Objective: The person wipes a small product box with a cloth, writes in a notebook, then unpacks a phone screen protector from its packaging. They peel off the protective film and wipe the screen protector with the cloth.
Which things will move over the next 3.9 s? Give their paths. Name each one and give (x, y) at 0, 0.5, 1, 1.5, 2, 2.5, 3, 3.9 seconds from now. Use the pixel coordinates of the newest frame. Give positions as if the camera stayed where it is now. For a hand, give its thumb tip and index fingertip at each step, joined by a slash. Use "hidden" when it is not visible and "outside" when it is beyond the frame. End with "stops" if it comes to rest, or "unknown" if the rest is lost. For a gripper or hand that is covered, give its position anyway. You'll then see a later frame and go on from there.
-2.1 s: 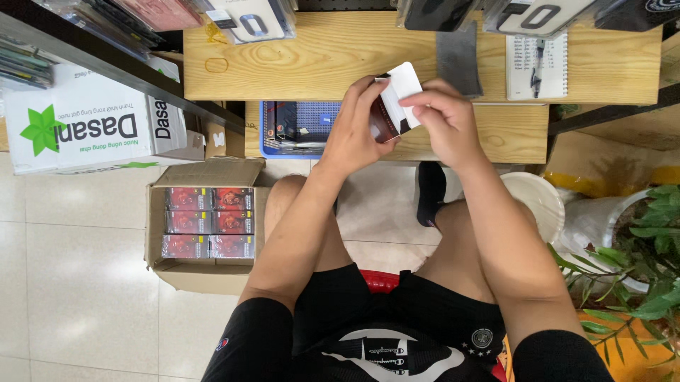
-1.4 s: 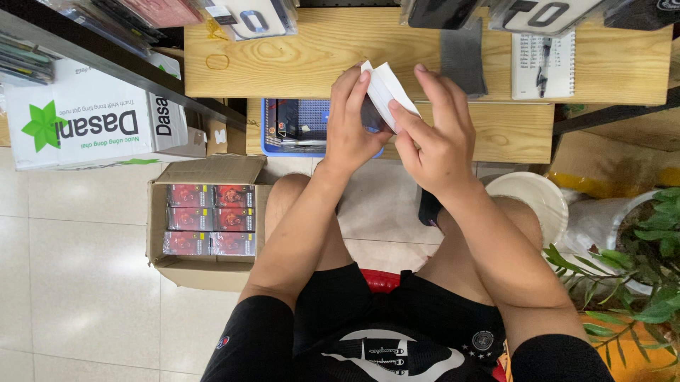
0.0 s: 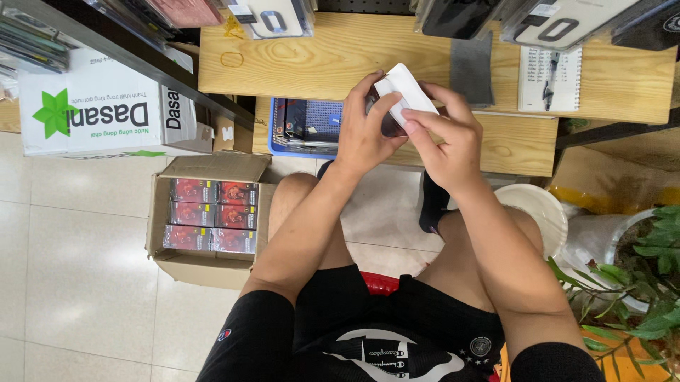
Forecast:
dark red product box: (396, 104) (403, 103) (400, 101) (404, 100) (398, 99) (334, 76) (345, 44) (314, 102)
left hand: (410, 121)/(398, 95) (405, 119)/(403, 95) (409, 116)/(410, 91) (411, 120)/(412, 98) (395, 129)/(404, 75) (395, 99)/(442, 75) (401, 84)/(438, 65) (324, 125)/(335, 85)
right hand: (410, 119)/(406, 109) (412, 109)/(416, 116) (416, 112)/(422, 117) (418, 114)/(425, 118) (411, 103)/(416, 88) (409, 91)/(411, 97) (411, 78)/(403, 77) (440, 82)/(443, 76)

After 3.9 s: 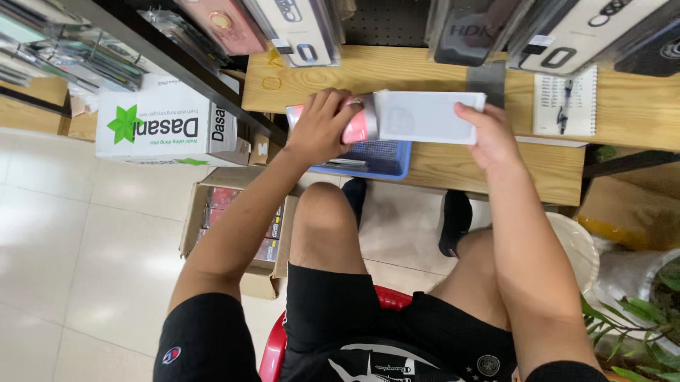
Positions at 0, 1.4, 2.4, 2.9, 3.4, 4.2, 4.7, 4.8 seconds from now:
dark red product box: (338, 119) (312, 94) stops
stack of white sleeves: (425, 117) (398, 91) (384, 83) (388, 101) (379, 107) (364, 97) (361, 91) (361, 89)
white paper sleeve: hidden hidden hidden hidden hidden (409, 98) (430, 128) (458, 146)
left hand: (345, 141)/(356, 104) (418, 113)/(376, 74) (415, 96)/(368, 77) (367, 100)/(371, 102) (363, 107)/(370, 119) (360, 114)/(351, 126) (355, 113)/(341, 125) (352, 112)/(338, 125)
right hand: (454, 104)/(458, 99) (425, 108)/(434, 90) (404, 132)/(417, 105) (394, 125)/(393, 123) (381, 120)/(388, 127) (418, 114)/(413, 119) (444, 145)/(441, 145) (470, 169)/(465, 164)

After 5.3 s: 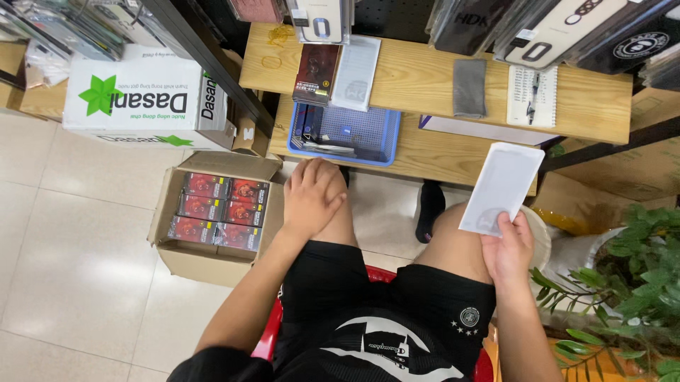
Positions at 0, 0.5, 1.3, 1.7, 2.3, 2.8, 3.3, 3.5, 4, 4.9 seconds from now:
white paper sleeve: (501, 190) (396, 210) (374, 235) (360, 235) (411, 285) (407, 297) (408, 288) (409, 290) (406, 297) (406, 301)
black screen protector: hidden hidden (368, 184) (353, 175) (437, 228) (436, 229) (439, 229) (442, 229) (445, 232) (452, 232)
left hand: (341, 197)/(336, 168) (350, 215)/(365, 189) (341, 208)/(408, 227) (331, 209)/(389, 210) (390, 235)/(436, 263) (389, 238)/(451, 284) (403, 260)/(438, 259) (408, 265)/(439, 257) (400, 267)/(437, 252) (396, 267)/(453, 266)
right hand: (504, 212)/(504, 207) (407, 237)/(404, 224) (376, 281)/(375, 272) (370, 272)/(367, 274) (482, 247)/(424, 193) (478, 247)/(428, 207) (453, 218)/(441, 214) (445, 217)/(445, 216) (485, 216)/(431, 195) (504, 197)/(441, 185)

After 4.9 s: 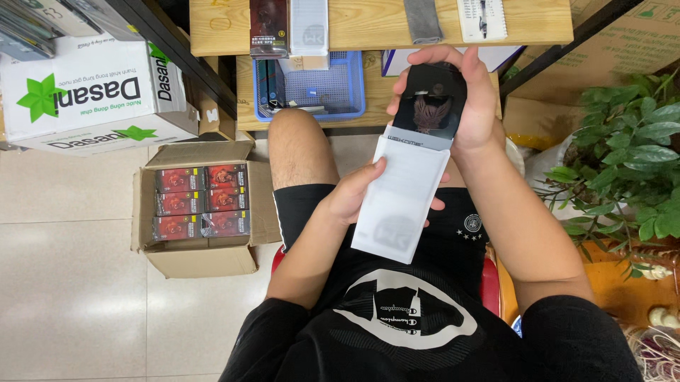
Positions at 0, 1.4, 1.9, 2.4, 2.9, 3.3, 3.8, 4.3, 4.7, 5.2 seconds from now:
white paper sleeve: (398, 198) (379, 198) (376, 201) (371, 198) (356, 185) (341, 182) (354, 185) (339, 173) (341, 171) (328, 163)
black screen protector: (429, 106) (413, 171) (409, 180) (402, 179) (386, 167) (366, 152) (385, 167) (366, 150) (367, 152) (353, 143)
left hand: (382, 162)/(436, 160) (390, 142)/(433, 155) (385, 140)/(441, 164) (374, 145)/(428, 154) (358, 144)/(397, 144) (335, 132)/(391, 129) (361, 142)/(401, 137) (333, 118)/(388, 122) (336, 129)/(378, 120) (320, 114)/(376, 113)
right hand: (473, 47)/(411, 63) (454, 107)/(402, 117) (456, 116)/(402, 112) (457, 126)/(407, 102) (405, 187)/(389, 133) (385, 244)/(361, 205) (417, 173)/(397, 112) (371, 243)/(352, 200) (372, 202)/(368, 146) (353, 251)/(336, 211)

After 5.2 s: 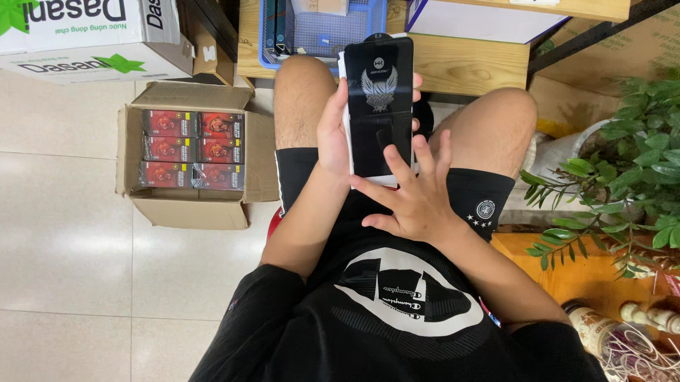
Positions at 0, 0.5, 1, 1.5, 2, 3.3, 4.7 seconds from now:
white paper sleeve: (347, 127) (354, 139) (363, 146) (371, 154) (372, 154) (368, 142) (356, 145)
black screen protector: (379, 107) (388, 117) (402, 127) (407, 137) (407, 135) (400, 127) (376, 101)
left hand: (344, 67)/(413, 75) (354, 82)/(416, 84) (369, 93)/(426, 95) (384, 107)/(433, 115) (383, 104)/(434, 98) (375, 85)/(424, 98) (344, 68)/(403, 52)
right hand: (361, 227)/(348, 182) (394, 191)/(392, 132) (385, 214)/(364, 165) (428, 163)/(430, 72) (407, 183)/(385, 111) (453, 138)/(453, 61) (425, 210)/(406, 160)

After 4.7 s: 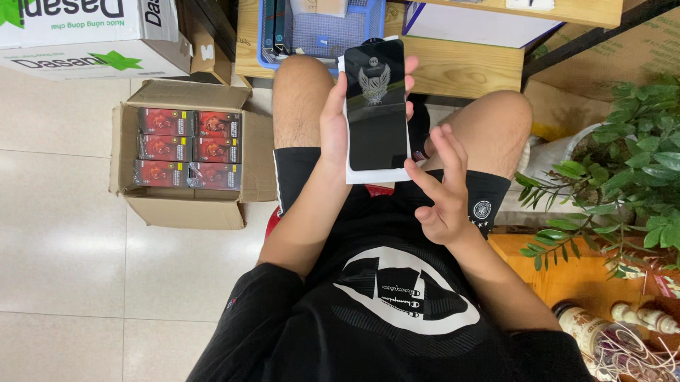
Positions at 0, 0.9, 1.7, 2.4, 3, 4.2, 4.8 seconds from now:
white paper sleeve: (356, 149) (362, 142) (367, 141) (404, 154) (434, 157) (397, 135) (406, 142)
black screen protector: (376, 105) (388, 115) (390, 113) (423, 149) (461, 156) (483, 159) (476, 140)
left hand: (345, 72)/(403, 58) (353, 75)/(402, 68) (360, 74)/(382, 60) (413, 109)/(428, 75) (447, 200)/(431, 87) (387, 107)/(398, 53) (392, 110)/(416, 59)
right hand: (425, 213)/(405, 164) (386, 227)/(377, 181) (407, 225)/(402, 175) (436, 201)/(413, 143) (516, 189)/(470, 115) (561, 136)/(517, 87) (557, 105)/(513, 64)

